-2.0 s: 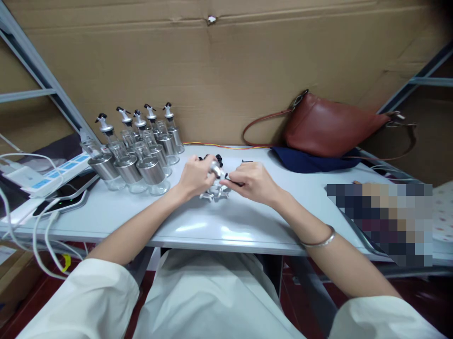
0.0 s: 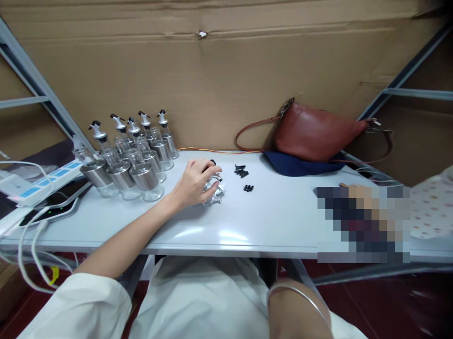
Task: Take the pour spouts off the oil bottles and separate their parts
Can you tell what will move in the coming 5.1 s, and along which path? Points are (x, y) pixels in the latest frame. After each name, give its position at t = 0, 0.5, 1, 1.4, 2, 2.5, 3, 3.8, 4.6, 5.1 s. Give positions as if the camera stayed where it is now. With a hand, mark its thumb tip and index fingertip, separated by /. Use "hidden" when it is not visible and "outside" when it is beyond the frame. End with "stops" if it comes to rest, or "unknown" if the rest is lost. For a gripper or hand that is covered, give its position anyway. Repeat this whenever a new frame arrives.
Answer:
silver pour spout body: (212, 179) (212, 180) (212, 181) (212, 182) (211, 180) (212, 186) (225, 173) (217, 176) (214, 168) (212, 171)
black ribbed spout stopper: hidden hidden hidden hidden hidden hidden (226, 181) hidden (207, 167) (205, 173)

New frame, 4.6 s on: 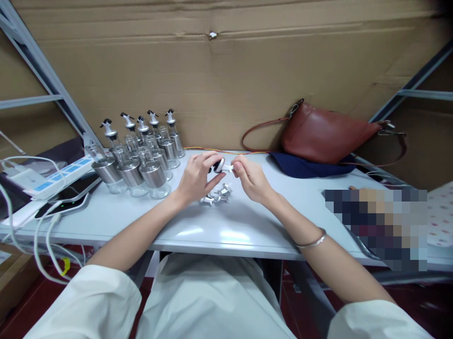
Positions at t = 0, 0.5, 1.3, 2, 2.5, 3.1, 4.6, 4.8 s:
left hand: (223, 175)/(222, 157) (227, 179)/(222, 166) (228, 171)/(221, 173) (225, 178)/(226, 176) (227, 175)/(224, 172) (218, 168)/(224, 167) (224, 172)/(222, 174) (224, 173)/(221, 177)
right hand: (236, 163)/(234, 173) (228, 167)/(228, 169) (228, 168)/(224, 168) (232, 176)/(233, 181) (233, 176)/(233, 180) (233, 174)/(236, 179) (230, 174)/(234, 182) (227, 172)/(231, 182)

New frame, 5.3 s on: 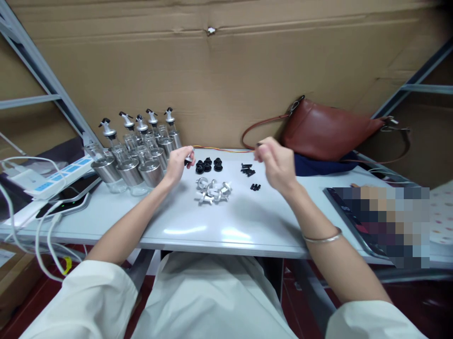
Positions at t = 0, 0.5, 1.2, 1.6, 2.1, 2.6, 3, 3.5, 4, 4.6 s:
small black spout plug: (256, 146) (248, 155) (254, 178) (254, 183) (257, 180) (254, 183) (253, 184) (252, 186) (253, 190) (254, 190)
left hand: (199, 147)/(197, 163) (219, 173)/(213, 177) (221, 177)/(218, 178) (222, 178)/(218, 181) (222, 179)/(218, 181) (223, 179)/(218, 181) (222, 180)/(217, 182) (223, 180)/(218, 182) (223, 180)/(218, 182) (225, 182)/(221, 180)
right hand: (255, 148)/(249, 159) (249, 157)/(246, 161) (261, 179)/(253, 180) (266, 181)/(255, 184) (268, 180)/(258, 185) (263, 182)/(253, 185) (265, 184)/(253, 187) (262, 193)/(251, 186) (259, 193)/(251, 192) (238, 178)/(244, 177)

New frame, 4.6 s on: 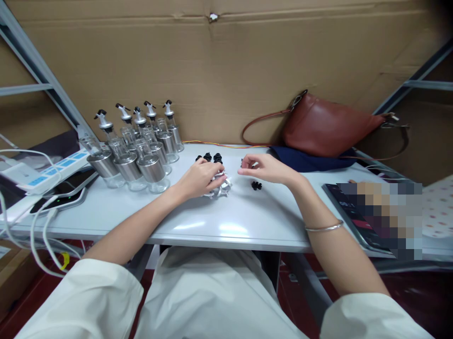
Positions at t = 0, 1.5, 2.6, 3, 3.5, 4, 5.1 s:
silver pour spout body: hidden (258, 139) (225, 173) hidden hidden hidden hidden
black ribbed spout stopper: hidden (205, 124) (206, 161) hidden hidden hidden hidden
glass oil bottle with steel sleeve: (118, 149) (118, 149) (118, 149) (118, 149) (118, 149) (118, 149) (47, 128)
silver pour spout with black stopper: (105, 122) (105, 122) (105, 122) (105, 122) (105, 122) (105, 122) outside
black spout lever cap: (101, 112) (101, 112) (101, 112) (101, 112) (101, 112) (101, 112) outside
left hand: (226, 177)/(221, 175) (209, 115)/(206, 138) (207, 157)/(210, 157) (221, 191)/(221, 158) (220, 204)/(223, 170) (220, 204)/(223, 169) unknown
right hand: (238, 173)/(245, 173) (260, 146)/(246, 140) (231, 170)/(230, 172) (226, 174)/(223, 166) (219, 196)/(214, 175) (219, 194)/(215, 168) (231, 160)/(226, 152)

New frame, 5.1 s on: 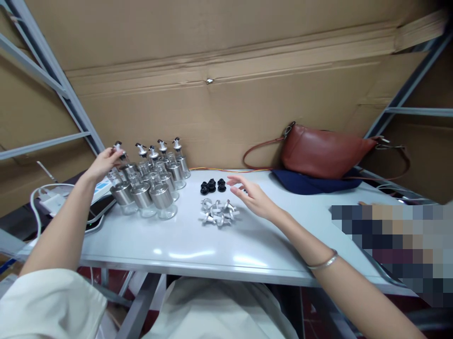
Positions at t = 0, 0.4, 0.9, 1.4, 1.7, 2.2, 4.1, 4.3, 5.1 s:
glass oil bottle with steel sleeve: (89, 169) (66, 164) (95, 195) (120, 222) (161, 245) (230, 253) (109, 207) (112, 205) (123, 198)
silver pour spout with black stopper: (64, 139) (28, 127) (69, 167) (100, 197) (155, 213) (233, 214) (252, 221) (253, 225) (235, 232)
black spout lever cap: (55, 126) (15, 110) (59, 153) (93, 186) (153, 199) (233, 200) (257, 210) (256, 215) (236, 225)
right hand: (231, 187)/(227, 180) (232, 186)/(228, 178) (232, 187)/(226, 179) (241, 216)/(233, 201) (225, 242)/(212, 227) (230, 217)/(223, 215) (261, 208)/(252, 213) (257, 213)/(249, 219) (243, 224)/(245, 224)

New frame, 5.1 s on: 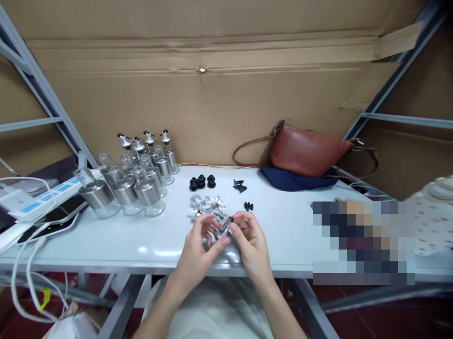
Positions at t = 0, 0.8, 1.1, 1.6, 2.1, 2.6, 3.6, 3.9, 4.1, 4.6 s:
silver pour spout with black stopper: (224, 230) (218, 242) (217, 240) (221, 239) (224, 237) (222, 236) (219, 233) (216, 230) stops
black spout lever cap: (226, 223) (219, 232) (220, 231) (242, 208) (245, 193) (244, 190) stops
small black spout plug: hidden hidden hidden (223, 224) (226, 227) (224, 225) (217, 217) (220, 200) (226, 190) (251, 199)
left hand: (227, 241)/(219, 224) (227, 245)/(230, 235) (220, 243)/(227, 234) (231, 241)/(226, 243) (229, 236)/(230, 245) (224, 231)/(229, 237) (220, 227)/(224, 236) (222, 229)/(223, 229) (225, 234)/(223, 225) (226, 237)/(225, 227)
right hand: (232, 222)/(234, 222) (217, 239)/(216, 226) (220, 233)/(212, 226) (245, 202)/(238, 204) (249, 191)/(248, 192) (248, 188)/(249, 190) (212, 214)/(227, 228) (223, 200)/(221, 204) (228, 194)/(226, 193) (258, 200)/(254, 200)

